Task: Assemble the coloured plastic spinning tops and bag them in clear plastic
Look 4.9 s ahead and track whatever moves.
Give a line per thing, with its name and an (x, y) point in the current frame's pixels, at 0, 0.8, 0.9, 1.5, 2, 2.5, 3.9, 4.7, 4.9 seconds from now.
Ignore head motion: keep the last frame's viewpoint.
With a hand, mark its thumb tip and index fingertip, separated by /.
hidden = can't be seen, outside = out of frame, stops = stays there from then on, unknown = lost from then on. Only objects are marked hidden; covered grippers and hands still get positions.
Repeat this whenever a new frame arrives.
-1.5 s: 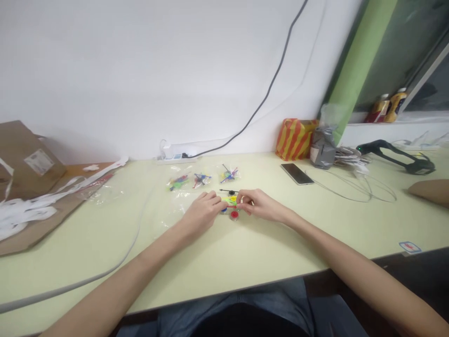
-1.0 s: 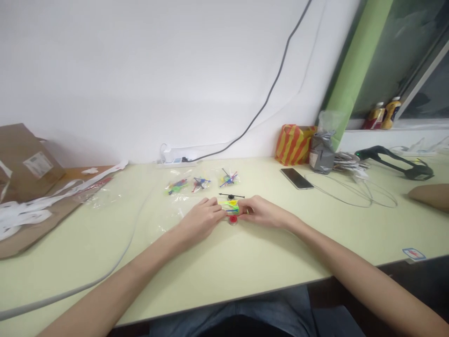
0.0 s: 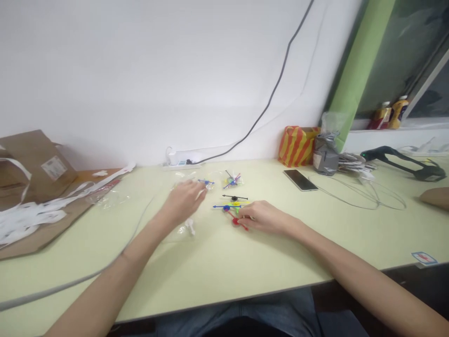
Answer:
clear plastic bag with white spinner: (184, 227) (197, 228) (200, 227) (215, 225) (201, 182) (209, 189) (228, 238) (225, 245) (226, 243)
red plastic spinner: (236, 221) (236, 221) (236, 221) (236, 221) (236, 221) hidden (241, 202) (226, 226) (224, 231)
left hand: (206, 195)/(205, 197) (210, 195)/(216, 183) (217, 201)/(224, 190) (224, 207)/(220, 190) (208, 185)/(203, 191) (218, 197)/(213, 188) (229, 212)/(226, 216) (231, 217)/(228, 220) (230, 217)/(235, 213)
right hand: (241, 221)/(246, 226) (238, 208)/(229, 195) (235, 211)/(229, 203) (243, 203)/(241, 207) (244, 207)/(237, 205) (239, 212)/(236, 218) (248, 190)/(246, 193) (237, 208)/(239, 213) (239, 207)/(240, 210)

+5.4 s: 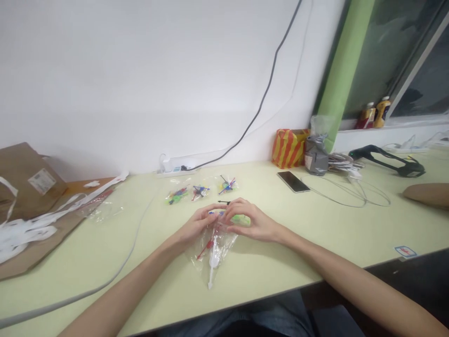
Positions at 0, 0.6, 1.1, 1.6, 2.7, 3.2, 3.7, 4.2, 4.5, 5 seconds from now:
clear plastic bag with white spinner: (214, 249) (227, 233) (212, 201) (209, 198) (221, 236) (222, 242) (219, 240) (218, 230) stops
red plastic spinner: (209, 245) (222, 230) (213, 218) (204, 207) hidden hidden hidden (210, 237) stops
green plastic spinner: (239, 220) (239, 220) (239, 220) (234, 216) (242, 199) (222, 227) (213, 230) (210, 223) hidden hidden
left hand: (221, 215)/(228, 208) (228, 239)/(235, 222) (221, 212)/(217, 199) (217, 207)/(213, 199) (225, 241)/(234, 217) (224, 248)/(238, 226) (222, 241)/(232, 224) (221, 230)/(227, 211) stops
right hand: (227, 228)/(224, 225) (241, 202)/(237, 204) (234, 211)/(239, 215) (243, 220)/(243, 218) (252, 191)/(246, 196) (235, 213)/(239, 216) (251, 193)/(242, 187) (247, 202)/(242, 189) (246, 205)/(241, 194) (247, 208)/(240, 199)

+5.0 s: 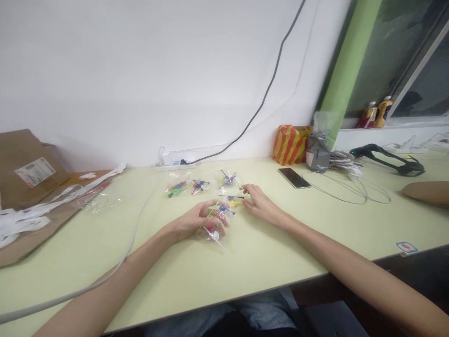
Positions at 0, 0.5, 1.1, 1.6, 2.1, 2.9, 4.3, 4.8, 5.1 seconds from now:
blue plastic spinner: (222, 209) (222, 209) (222, 209) (222, 209) (233, 199) (252, 182) (233, 209) (238, 209) (237, 212)
left hand: (222, 223)/(228, 206) (221, 224)/(229, 207) (222, 224)/(230, 208) (221, 215)/(229, 206) (222, 221)/(230, 204) (223, 225)/(228, 203) (224, 225)/(231, 205) (224, 234)/(231, 203) (223, 232)/(232, 204)

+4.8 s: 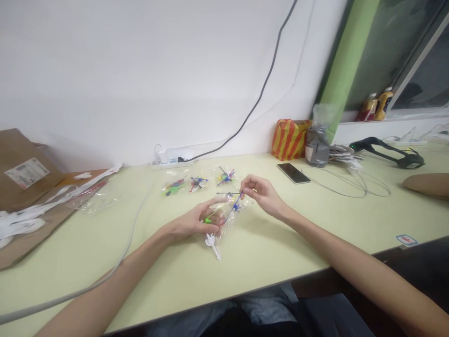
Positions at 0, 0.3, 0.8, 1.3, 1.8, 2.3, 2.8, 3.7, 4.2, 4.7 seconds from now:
clear plastic bag with white spinner: (220, 226) (220, 225) (220, 226) (218, 231) (218, 230) (216, 232) (215, 235) (229, 218) (220, 199) (212, 193)
green plastic spinner: (208, 220) (208, 219) (208, 219) hidden hidden hidden (208, 226) (218, 211) (208, 202) (200, 201)
blue plastic spinner: (236, 207) (235, 210) (233, 214) (234, 209) (231, 217) (229, 216) (229, 227) (238, 207) (222, 194) (206, 196)
left hand: (222, 232)/(229, 200) (222, 230)/(230, 201) (222, 228)/(230, 201) (222, 229)/(230, 204) (223, 228)/(231, 203) (223, 215)/(231, 205) (222, 210)/(230, 209) (226, 233)/(225, 226) (225, 216)/(219, 205) (218, 203)/(217, 198)
right hand: (242, 190)/(243, 192) (240, 192)/(241, 195) (238, 196)/(240, 198) (239, 191)/(239, 193) (234, 206)/(236, 204) (233, 203)/(233, 202) (232, 221)/(228, 217) (247, 183)/(239, 168) (257, 173)/(258, 151) (240, 201)/(232, 199)

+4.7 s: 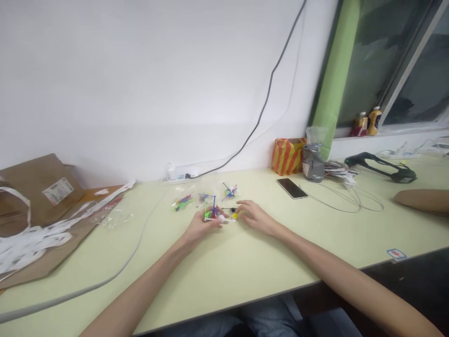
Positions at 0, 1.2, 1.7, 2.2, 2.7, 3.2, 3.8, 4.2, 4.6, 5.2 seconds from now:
clear plastic bag with white spinner: (219, 209) (215, 211) (209, 210) (214, 219) (218, 232) (217, 232) (215, 229) (199, 214) (199, 216) (207, 234)
green plastic spinner: (208, 215) (206, 216) (200, 214) (204, 220) (208, 228) (207, 228) hidden hidden hidden hidden
black plastic spinner: (233, 210) (249, 196) (253, 196) (251, 192) (225, 196) (214, 224) (214, 221) (194, 211) (194, 210) (209, 224)
yellow plastic spinner: (235, 216) (235, 216) (235, 216) (235, 216) (235, 216) (235, 216) (225, 224) (215, 230) (220, 218) (227, 197)
left hand: (224, 218)/(223, 212) (223, 219)/(219, 216) (216, 220)/(213, 211) (217, 228)/(220, 217) (217, 243)/(224, 219) (217, 241)/(224, 217) (217, 227)/(220, 212) (202, 210)/(206, 205) (203, 212)/(203, 207) (215, 229)/(218, 214)
right hand: (243, 215)/(236, 213) (258, 193)/(255, 195) (262, 193)/(262, 191) (263, 188)/(262, 187) (232, 183)/(230, 186) (220, 202)/(220, 204) (238, 209)/(234, 205) (228, 223)/(213, 213) (225, 226)/(214, 230) (237, 199)/(230, 196)

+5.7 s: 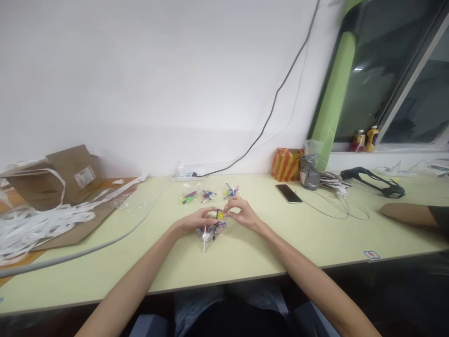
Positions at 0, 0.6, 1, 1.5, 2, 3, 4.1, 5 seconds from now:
clear plastic bag with white spinner: (212, 229) (217, 208) (227, 208) (229, 216) (233, 218) (224, 224) (227, 225) (230, 227)
green plastic spinner: hidden hidden hidden (221, 222) (227, 225) (217, 226) (220, 227) (223, 231)
black plastic spinner: (216, 211) (221, 207) (227, 205) (228, 213) (231, 216) (227, 220) (229, 220) (232, 224)
yellow plastic spinner: (220, 215) (212, 209) (223, 207) (223, 215) (228, 218) (221, 220) (224, 221) (227, 224)
left hand: (219, 223)/(223, 213) (222, 211)/(222, 197) (225, 195)/(230, 196) (223, 198)/(224, 202) (227, 203)/(225, 195) (230, 208)/(225, 195) (230, 207)/(228, 199) (229, 203)/(229, 206)
right hand: (222, 214)/(223, 215) (226, 203)/(226, 200) (234, 196)/(232, 195) (238, 195)/(233, 199) (234, 201)/(234, 192) (237, 200)/(232, 204) (234, 201)/(233, 201) (233, 201)/(232, 200)

